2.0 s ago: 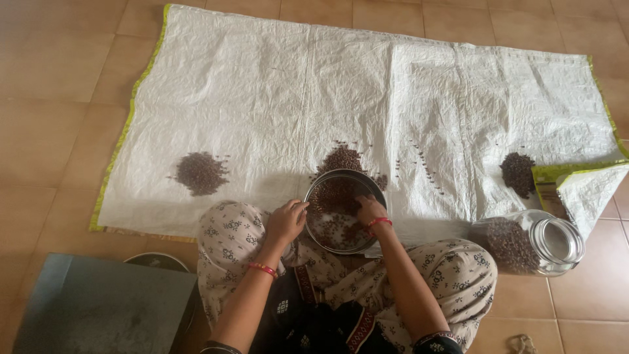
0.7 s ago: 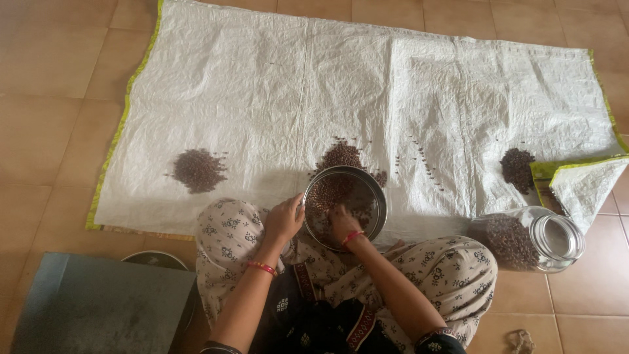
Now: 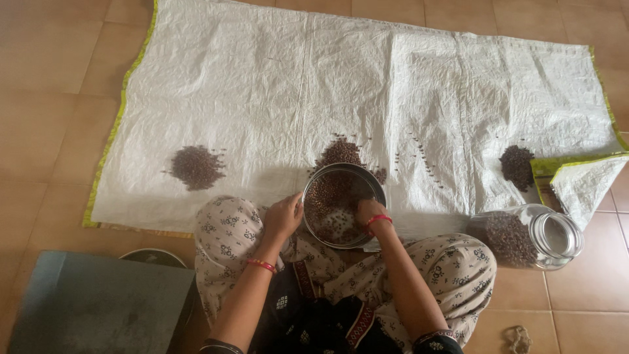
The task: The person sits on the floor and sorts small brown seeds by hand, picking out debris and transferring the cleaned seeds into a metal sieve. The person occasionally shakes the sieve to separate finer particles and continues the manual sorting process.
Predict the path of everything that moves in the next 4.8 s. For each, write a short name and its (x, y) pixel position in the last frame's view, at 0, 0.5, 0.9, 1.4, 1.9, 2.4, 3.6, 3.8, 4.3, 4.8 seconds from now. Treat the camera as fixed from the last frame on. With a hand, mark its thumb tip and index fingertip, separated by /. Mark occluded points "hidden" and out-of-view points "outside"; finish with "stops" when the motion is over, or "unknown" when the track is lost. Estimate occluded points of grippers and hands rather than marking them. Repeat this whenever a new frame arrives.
right hand: (360, 213)/(362, 211) (363, 206)/(363, 198) (349, 209)/(348, 197) (331, 222)/(326, 212) (343, 195)/(342, 185) (323, 222)/(319, 213) (334, 243)/(324, 231) (338, 237)/(336, 235) (363, 188)/(354, 183) (354, 222)/(346, 218)

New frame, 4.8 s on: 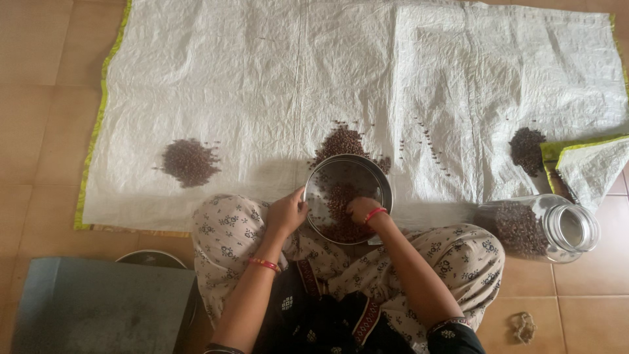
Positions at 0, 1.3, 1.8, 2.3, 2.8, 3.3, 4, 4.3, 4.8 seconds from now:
right hand: (356, 215)/(347, 210) (363, 200)/(357, 196) (348, 206)/(349, 208) (346, 206)/(349, 209) (364, 194)/(368, 197) (420, 164)/(421, 166) (326, 224)/(318, 213) (354, 195)/(352, 182) (327, 221)/(316, 209)

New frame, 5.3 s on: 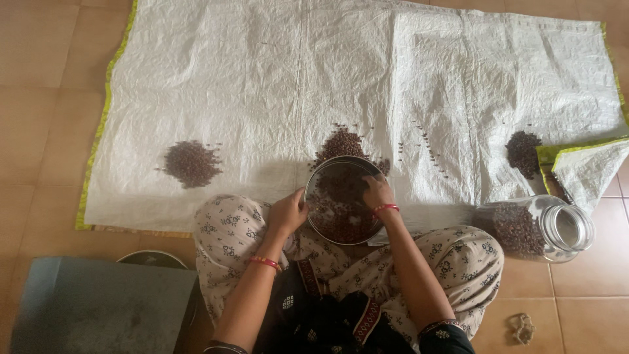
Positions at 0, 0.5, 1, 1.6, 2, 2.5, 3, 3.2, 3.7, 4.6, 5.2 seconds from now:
right hand: (370, 188)/(364, 177) (352, 211)/(348, 204) (338, 238)/(327, 237) (350, 233)/(352, 233) (367, 228)/(370, 228) (357, 220)/(357, 220) (352, 208)/(343, 195) (330, 226)/(320, 219) (364, 191)/(362, 178) (355, 206)/(356, 194) (338, 212)/(340, 210)

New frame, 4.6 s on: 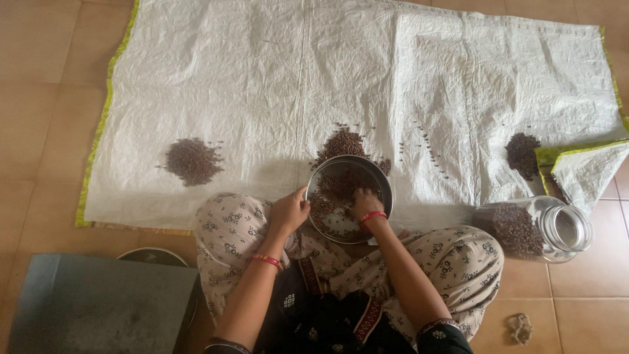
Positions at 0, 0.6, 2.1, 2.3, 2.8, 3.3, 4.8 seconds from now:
right hand: (355, 205)/(356, 194) (339, 211)/(341, 209) (427, 173)/(429, 171) (432, 168)/(435, 167) (369, 197)/(371, 189) (362, 199)/(365, 187) (348, 203)/(344, 200)

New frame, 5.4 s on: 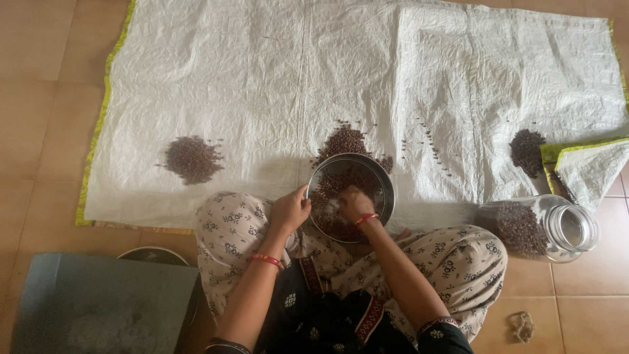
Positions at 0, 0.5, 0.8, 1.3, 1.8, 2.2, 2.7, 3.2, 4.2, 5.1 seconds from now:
right hand: (344, 203)/(341, 197) (330, 215)/(329, 207) (342, 201)/(338, 192) (326, 218)/(318, 206) (343, 203)/(339, 186) (333, 208)/(325, 194) (324, 208)/(317, 195) (327, 211)/(315, 197) (361, 204)/(363, 196) (353, 196)/(350, 179)

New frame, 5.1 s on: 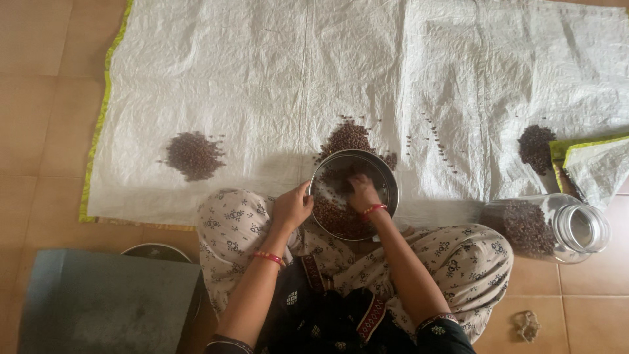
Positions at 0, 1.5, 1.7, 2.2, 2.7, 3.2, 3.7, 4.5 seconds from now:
right hand: (356, 192)/(352, 176) (353, 203)/(346, 199) (362, 186)/(354, 181) (344, 222)/(338, 219) (369, 205)/(364, 198) (367, 196)/(361, 186) (369, 190)/(362, 176) (333, 193)/(329, 184)

